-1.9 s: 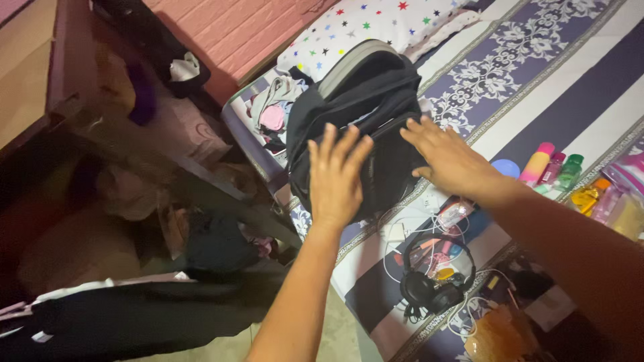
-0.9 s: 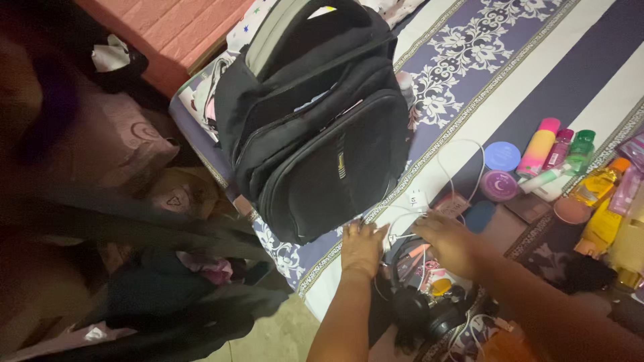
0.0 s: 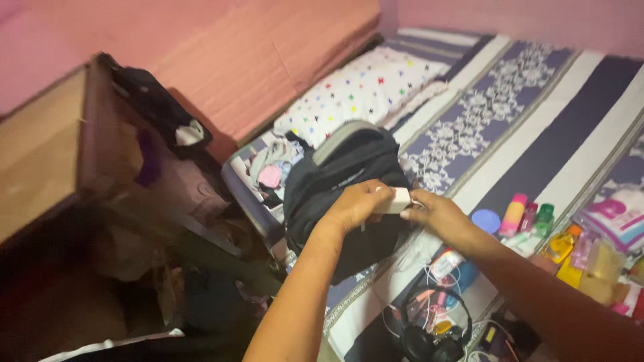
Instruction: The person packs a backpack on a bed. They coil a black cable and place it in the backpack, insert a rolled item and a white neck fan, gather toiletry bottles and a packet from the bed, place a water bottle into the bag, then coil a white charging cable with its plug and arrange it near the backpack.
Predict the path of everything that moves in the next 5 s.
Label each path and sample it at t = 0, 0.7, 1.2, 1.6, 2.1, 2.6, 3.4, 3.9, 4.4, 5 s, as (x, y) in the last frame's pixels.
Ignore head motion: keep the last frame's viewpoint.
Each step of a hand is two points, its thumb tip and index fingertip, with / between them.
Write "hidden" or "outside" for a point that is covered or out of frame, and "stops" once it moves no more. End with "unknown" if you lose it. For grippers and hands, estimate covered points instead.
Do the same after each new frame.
white charger with cable: (394, 200) (380, 190) (299, 192) (345, 240) (384, 222) (423, 234) (421, 238) (402, 252) (409, 269) (370, 261)
left hand: (389, 192)/(390, 197) (383, 190)/(379, 182) (263, 195)/(263, 193) (342, 221)/(346, 231) (383, 206)/(395, 217) (402, 187)/(418, 200) (407, 202)/(419, 215) (398, 241)/(407, 249) (398, 215)/(398, 175) (312, 233)/(319, 226)
right hand: (406, 215)/(402, 205) (429, 179)/(426, 183) (599, 181)/(599, 184) (580, 145)/(564, 162) (479, 148)/(466, 156) (441, 204)/(432, 208) (443, 204)/(429, 204) (436, 210)/(426, 213) (424, 210)/(416, 214) (463, 236)/(458, 247)

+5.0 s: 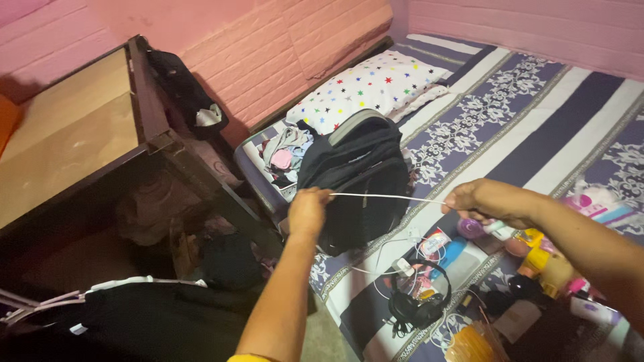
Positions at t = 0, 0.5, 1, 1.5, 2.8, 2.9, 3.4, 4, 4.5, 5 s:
white charger with cable: (374, 216) (411, 238) (399, 208) (403, 215) (423, 229) (423, 229) (430, 221) (428, 216) (430, 216) (424, 218)
left hand: (325, 199)/(330, 194) (421, 199)/(430, 179) (359, 181)/(362, 174) (377, 196)/(379, 191) (414, 187)/(412, 189) (414, 186)/(412, 187) (429, 186)/(425, 189) (416, 186)/(422, 183) (417, 201)/(429, 181) (425, 200)/(425, 178)
right hand: (450, 203)/(445, 213) (430, 191)/(427, 199) (438, 193)/(433, 203) (447, 154)/(435, 156) (433, 191)/(417, 196) (433, 190)/(416, 192) (437, 183)/(430, 191) (439, 180)/(429, 185) (434, 186)/(422, 194) (439, 182)/(435, 187)

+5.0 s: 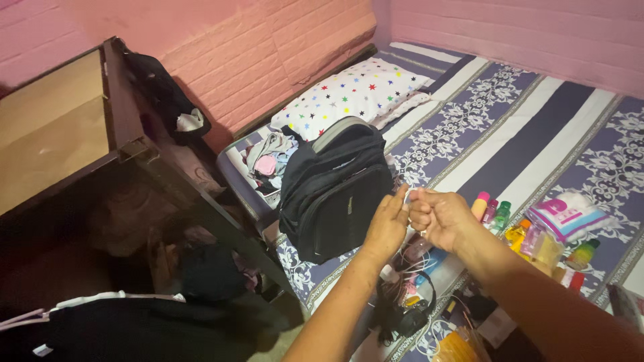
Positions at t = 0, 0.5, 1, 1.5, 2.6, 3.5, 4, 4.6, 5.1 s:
white charger with cable: (406, 226) (429, 223) (403, 238) (403, 241) (423, 220) (400, 232) (402, 217) (414, 234) (401, 232)
left hand: (406, 209)/(406, 186) (423, 236)/(428, 223) (403, 207)/(406, 201) (402, 204)/(411, 206) (418, 236)/(420, 233) (396, 204)/(403, 206) (396, 223)/(401, 214) (418, 220)/(423, 214) (408, 209)/(402, 198)
right hand: (419, 190)/(415, 195) (462, 158)/(449, 163) (413, 205)/(404, 218) (412, 204)/(411, 214) (456, 155)/(440, 158) (411, 207)/(407, 219) (430, 176)/(423, 186) (437, 169)/(425, 173) (412, 206)/(417, 219)

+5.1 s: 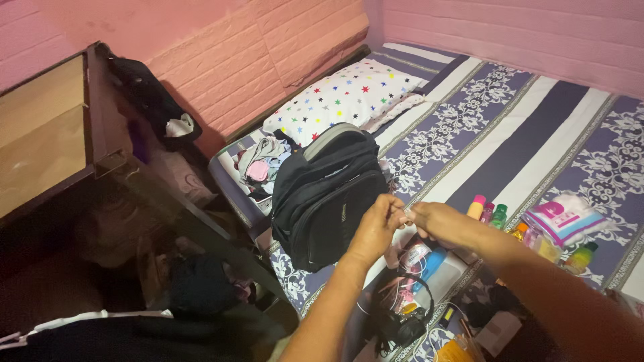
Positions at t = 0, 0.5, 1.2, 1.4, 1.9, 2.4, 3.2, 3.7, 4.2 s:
white charger with cable: (396, 241) (397, 247) (397, 207) (401, 206) (413, 236) (401, 213) (407, 224) (405, 239) (398, 234)
left hand: (404, 217)/(398, 206) (398, 209)/(397, 206) (398, 225)/(394, 219) (413, 246)/(399, 221) (407, 249)/(419, 211) (400, 217)/(396, 206) (400, 209)/(408, 202) (406, 221)/(404, 220) (393, 217)/(389, 213)
right hand: (408, 214)/(413, 227) (413, 211)/(410, 216) (419, 164)/(410, 170) (437, 144)/(429, 148) (435, 164)/(431, 172) (413, 211)/(416, 211) (418, 205)/(410, 217) (411, 206)/(407, 218) (425, 212)/(417, 223)

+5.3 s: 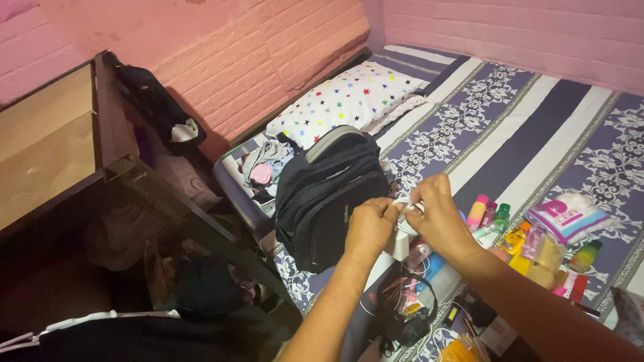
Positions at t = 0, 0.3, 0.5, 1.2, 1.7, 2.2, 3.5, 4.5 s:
white charger with cable: (401, 229) (400, 219) (393, 219) (395, 225) (390, 224) (384, 237) (342, 189) (326, 174)
left hand: (399, 206)/(395, 206) (395, 204)/(391, 203) (384, 202)/(382, 202) (388, 205)/(386, 201) (388, 204)/(388, 205) (388, 205)/(387, 211) (333, 171)/(331, 168) (319, 158)/(306, 148)
right hand: (410, 213)/(418, 199) (405, 210)/(400, 200) (416, 193)/(399, 200) (404, 199)/(397, 197) (397, 206)/(397, 180) (391, 203)/(389, 196) (358, 173)/(347, 168) (319, 159)/(318, 145)

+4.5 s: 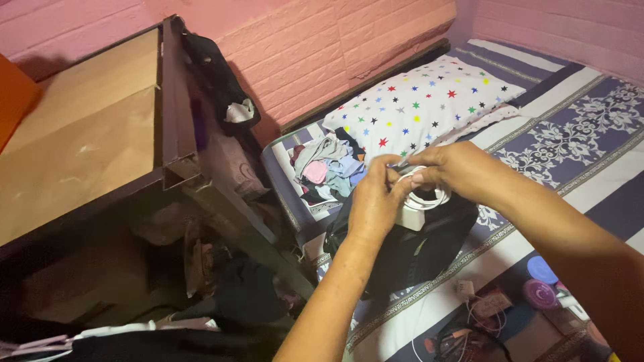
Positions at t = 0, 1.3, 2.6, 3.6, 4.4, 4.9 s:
white charger with cable: (417, 201) (431, 209) (397, 227) hidden hidden hidden
black backpack with grey handle: (402, 229) (408, 221) (413, 213) (418, 214) (412, 214) (409, 206)
left hand: (414, 181)/(397, 164) (401, 265)/(362, 203) (404, 275)/(370, 202) (398, 272)/(367, 200) (408, 261)/(371, 195) (391, 218)/(374, 190)
right hand: (411, 181)/(408, 161) (435, 198)/(432, 191) (401, 224)/(405, 220) (382, 245)/(383, 246) (442, 238)/(427, 210) (478, 237)/(468, 217)

